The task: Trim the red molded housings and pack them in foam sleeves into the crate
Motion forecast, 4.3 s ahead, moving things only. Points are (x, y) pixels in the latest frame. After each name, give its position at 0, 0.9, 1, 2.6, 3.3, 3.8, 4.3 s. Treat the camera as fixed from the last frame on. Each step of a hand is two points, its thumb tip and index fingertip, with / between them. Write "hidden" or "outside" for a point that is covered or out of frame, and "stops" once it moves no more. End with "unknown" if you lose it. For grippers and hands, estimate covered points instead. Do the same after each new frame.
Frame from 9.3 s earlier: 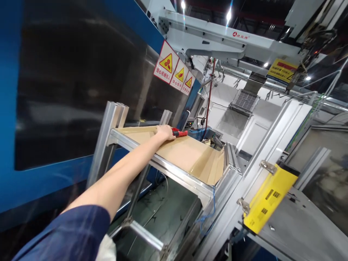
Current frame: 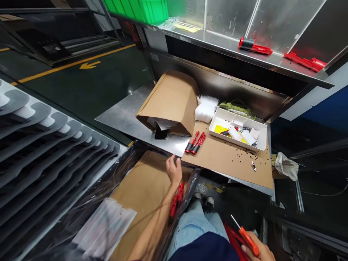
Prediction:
red and black molded housing: (192, 142) (217, 201) (219, 201) (151, 199) (159, 192) stops
red and black molded housing: (199, 143) (199, 143) (199, 143) (199, 143) (202, 140) (231, 203) (229, 207)
orange-handled trimming knife: hidden hidden (242, 241) hidden hidden (248, 234) (258, 232)
left hand: (179, 159)/(176, 155) (216, 190)/(219, 200) (218, 191)/(221, 202) (154, 195)/(152, 194) (208, 147)/(205, 144) (236, 193)/(235, 201) (233, 201)/(233, 206)

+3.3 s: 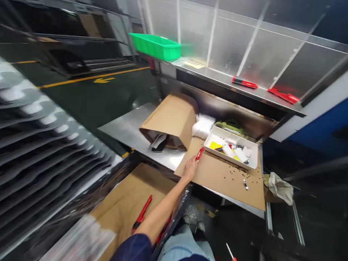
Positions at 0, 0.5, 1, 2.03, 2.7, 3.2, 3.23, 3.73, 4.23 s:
red and black molded housing: (198, 155) (224, 227) (222, 231) hidden (232, 223) (227, 225) (227, 226) (225, 226) (226, 236)
orange-handled trimming knife: hidden outside outside (245, 256) (245, 213) hidden hidden hidden hidden
left hand: (203, 162)/(200, 160) (229, 214)/(228, 225) (225, 223)/(226, 230) unknown

